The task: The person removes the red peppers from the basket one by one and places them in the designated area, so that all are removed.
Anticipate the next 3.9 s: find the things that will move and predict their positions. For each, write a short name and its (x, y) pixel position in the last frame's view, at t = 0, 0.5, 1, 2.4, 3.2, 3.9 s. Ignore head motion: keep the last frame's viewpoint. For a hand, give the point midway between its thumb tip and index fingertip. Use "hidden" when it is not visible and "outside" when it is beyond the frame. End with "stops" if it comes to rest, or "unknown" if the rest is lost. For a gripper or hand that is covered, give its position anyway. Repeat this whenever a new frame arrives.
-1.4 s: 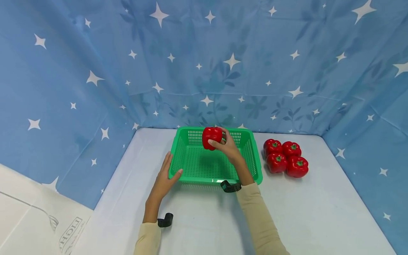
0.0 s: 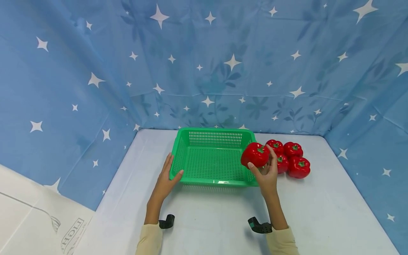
red bell pepper: (255, 156) (276, 165) (292, 179) (287, 181) stops
right hand: (262, 155) (283, 166) (297, 179) (290, 182) stops

